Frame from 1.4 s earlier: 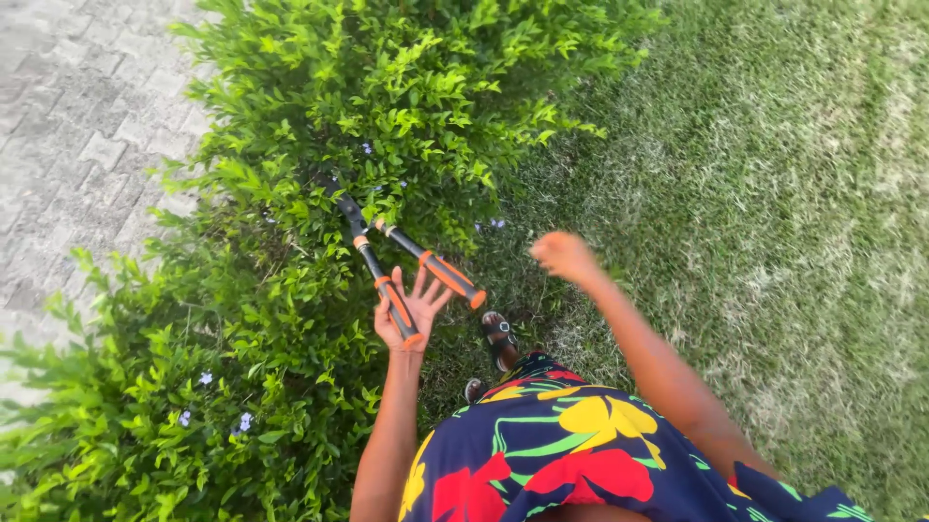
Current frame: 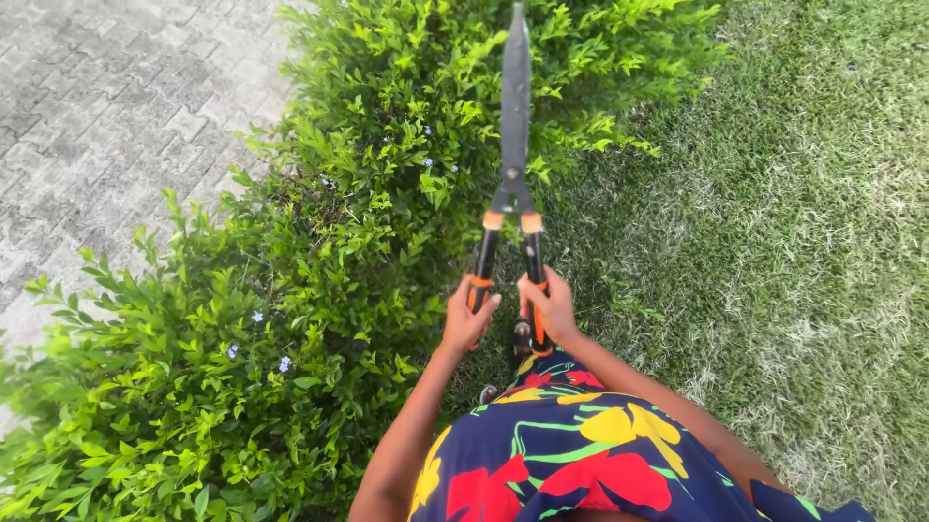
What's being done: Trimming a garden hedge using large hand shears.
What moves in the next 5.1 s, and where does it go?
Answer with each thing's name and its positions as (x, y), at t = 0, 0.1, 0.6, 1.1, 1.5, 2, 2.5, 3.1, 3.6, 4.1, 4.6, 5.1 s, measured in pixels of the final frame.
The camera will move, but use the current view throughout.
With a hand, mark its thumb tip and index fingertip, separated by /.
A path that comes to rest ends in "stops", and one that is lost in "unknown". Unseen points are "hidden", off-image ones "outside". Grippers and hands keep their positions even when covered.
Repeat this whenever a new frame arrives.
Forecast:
hedge shears with orange and black handles: (514, 174) (526, 177) (561, 212) (553, 229) (552, 202) (555, 213) (581, 221) (596, 202) (589, 201) (559, 238) (528, 223) (521, 185)
left hand: (499, 299)/(488, 288) (509, 303)/(498, 293) (521, 326)/(513, 310) (475, 309)/(471, 289) (489, 284)/(481, 266) (506, 308)/(502, 290) (497, 288)/(498, 267) (543, 300)/(538, 282) (549, 318)/(541, 298) (482, 333)/(479, 309) (470, 320)/(464, 300) (511, 295)/(499, 281)
right hand: (524, 284)/(526, 283) (532, 280)/(533, 278) (561, 286)/(564, 293) (571, 293)/(578, 305) (554, 261)/(558, 273) (560, 272)/(564, 284) (586, 280)/(590, 293) (588, 263)/(586, 277) (591, 274)/(592, 286) (600, 300)/(610, 308) (564, 276)/(574, 285) (536, 244)/(542, 257)

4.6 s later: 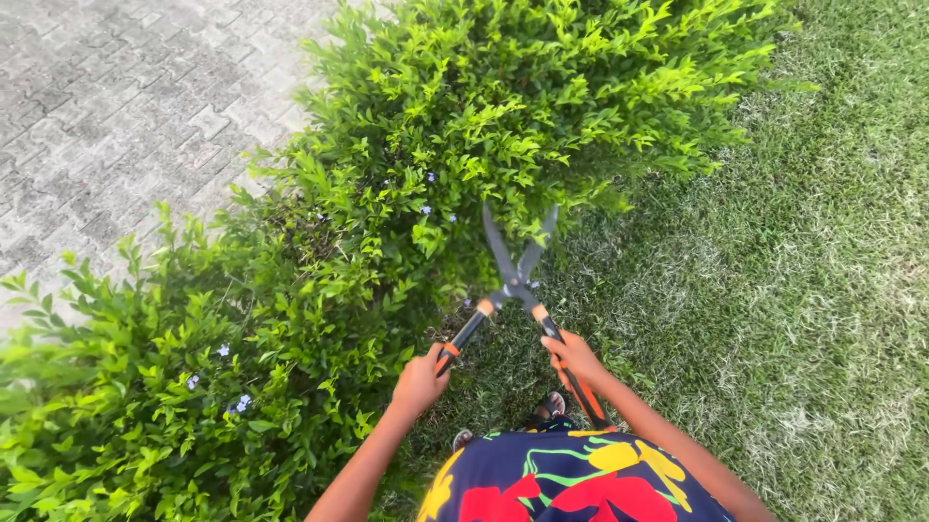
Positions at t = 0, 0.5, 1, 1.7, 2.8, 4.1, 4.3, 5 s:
hedge shears with orange and black handles: (515, 283) (513, 245) (517, 265) (491, 180) (526, 220) (621, 180) (619, 177) (620, 195)
left hand: (446, 373)/(442, 351) (489, 353)/(480, 336) (456, 365)/(452, 340) (478, 294)/(470, 279) (487, 323)/(480, 304) (568, 288)/(561, 268) (564, 283)/(558, 262) (517, 259)/(520, 237)
right hand: (544, 341)/(553, 351) (520, 306)/(524, 318) (556, 319)/(564, 325) (504, 243)/(510, 254) (550, 280)/(556, 289) (617, 252)/(617, 263) (616, 248)/(618, 259) (628, 265)/(631, 277)

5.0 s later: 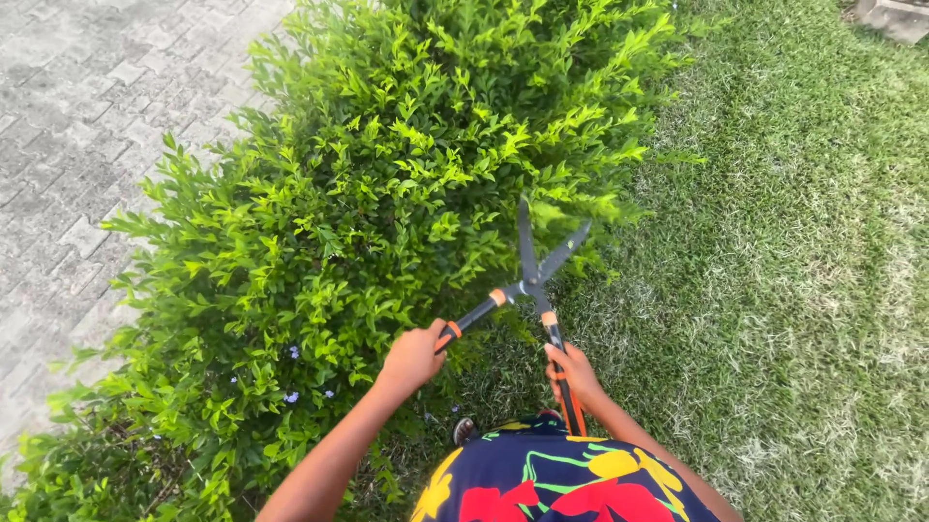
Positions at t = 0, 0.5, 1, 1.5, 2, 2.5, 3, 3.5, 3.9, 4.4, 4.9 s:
hedge shears with orange and black handles: (534, 281) (528, 249) (556, 329) (551, 332) (559, 291) (568, 318) (575, 276) (544, 260) (517, 234) (502, 232) (529, 226)
left hand: (439, 355)/(440, 330) (490, 359)/(484, 341) (457, 400)/(461, 372) (454, 388)/(462, 366) (524, 397)/(512, 380) (495, 427)/(490, 400) (516, 391)/(505, 370) (489, 373)/(476, 349) (459, 342)/(447, 323) (468, 346)/(455, 326) (472, 328)/(459, 303)
right hand: (548, 349)/(553, 359) (529, 313)/(532, 326) (585, 392)/(592, 397) (580, 392)/(584, 398) (553, 351)/(555, 362) (589, 382)/(593, 388) (604, 340)/(608, 345) (585, 315)/(591, 320) (563, 282)/(574, 288) (541, 281)/(549, 286) (572, 278)/(580, 289)

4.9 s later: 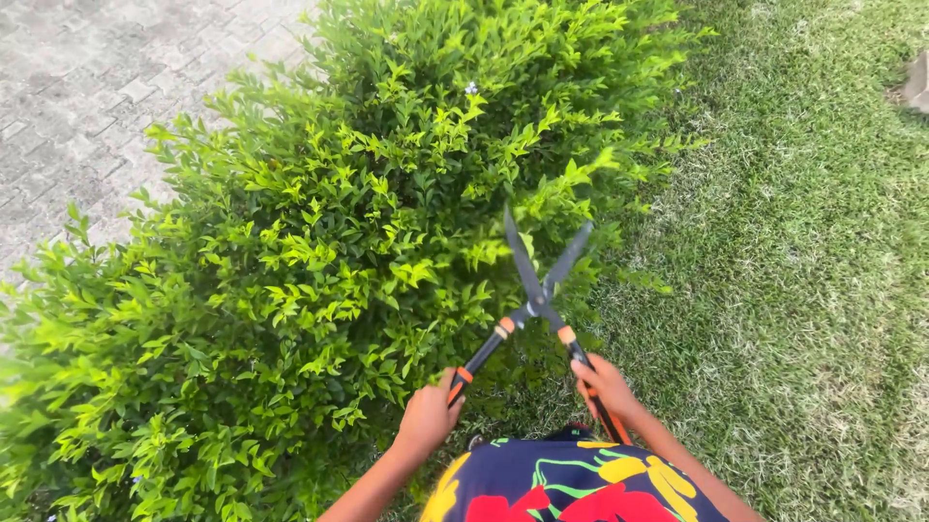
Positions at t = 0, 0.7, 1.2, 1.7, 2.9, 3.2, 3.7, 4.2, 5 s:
hedge shears with orange and black handles: (539, 302) (506, 297) (455, 370) (401, 309) (390, 357) (366, 401) (315, 357) (300, 387) (287, 414)
left hand: (461, 401)/(452, 370) (428, 407)/(426, 385) (373, 492)/(370, 466) (404, 440)/(387, 424) (377, 501)/(363, 478) outside (358, 487)/(337, 473) outside outside
right hand: (575, 365)/(582, 377) (548, 356)/(554, 364) (512, 415)/(519, 417) (431, 381)/(438, 387) (442, 410)/(449, 414) (431, 439)/(442, 439) (360, 420)/(372, 425) (371, 423)/(386, 424) (367, 450)/(381, 450)

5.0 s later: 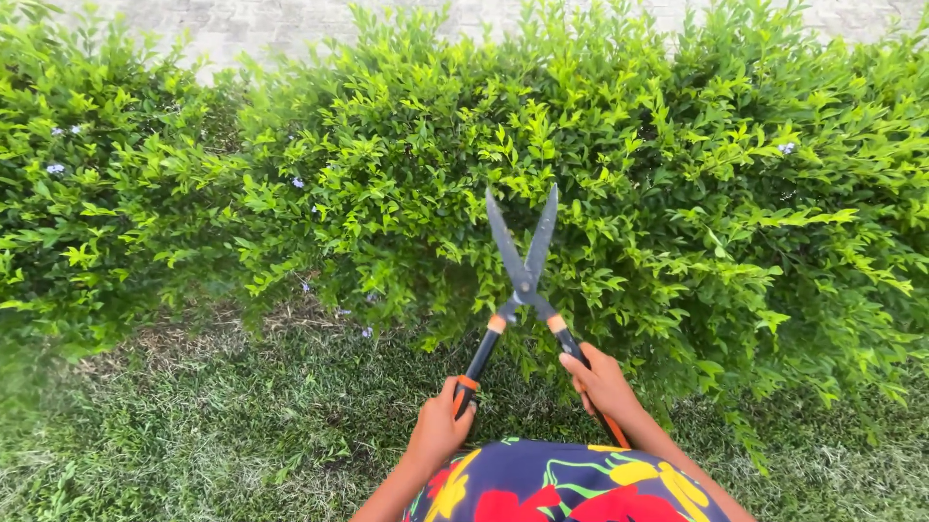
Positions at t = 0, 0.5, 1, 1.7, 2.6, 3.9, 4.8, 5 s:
hedge shears with orange and black handles: (524, 287) (530, 235) (540, 250) (512, 303) (466, 335) (470, 286) (496, 354) (496, 374)
left hand: (472, 407)/(464, 386) (486, 346)/(475, 324) (488, 361)/(481, 339) (453, 413)/(446, 392) (400, 440)/(394, 420) (440, 388)/(431, 375) (425, 436)/(422, 421) (421, 450)/(417, 433)
right hand: (564, 359)/(570, 368) (548, 301)/(553, 315) (556, 318)/(560, 332) (556, 363)/(563, 374) (521, 385)/(532, 391) (500, 342)/(509, 352) (541, 407)/(551, 408) (542, 427)/(553, 423)

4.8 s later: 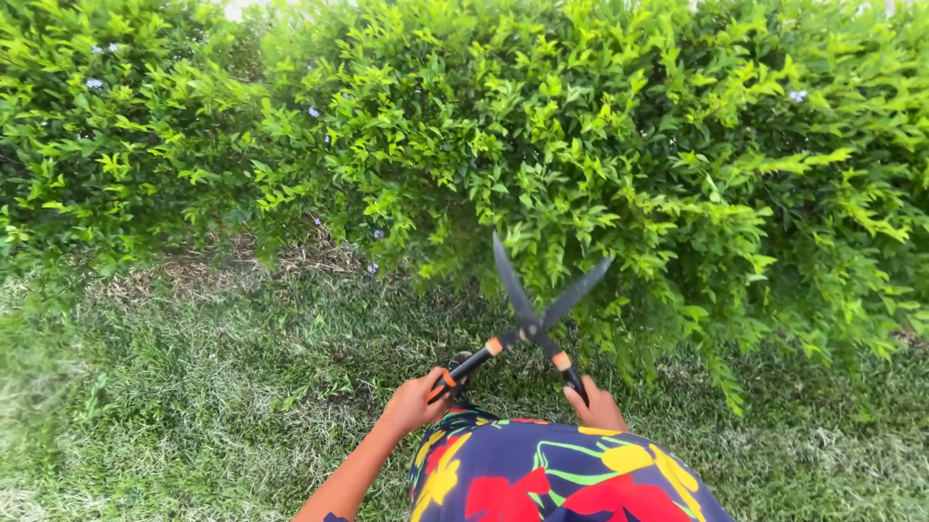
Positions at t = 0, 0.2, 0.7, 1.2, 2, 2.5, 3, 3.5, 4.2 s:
hedge shears with orange and black handles: (531, 328) (527, 348) (513, 350) (496, 329) (498, 302) (506, 318) (505, 298) (514, 309) (529, 375)
left hand: (449, 396)/(448, 381) (442, 409)/(441, 392) (427, 418)/(429, 397) (417, 387)/(415, 368) (429, 376)/(426, 351) (404, 354)/(408, 336) (431, 371)/(429, 347) (425, 373)/(424, 360) (428, 419)/(435, 400)
right hand: (568, 388)/(577, 391) (564, 408)/(575, 405) (549, 408)/(565, 412) (523, 381)/(536, 385) (473, 359)/(473, 372) (504, 381)/(507, 391) (480, 357)/(477, 362) (477, 373)/(476, 383) (520, 441)/(521, 449)

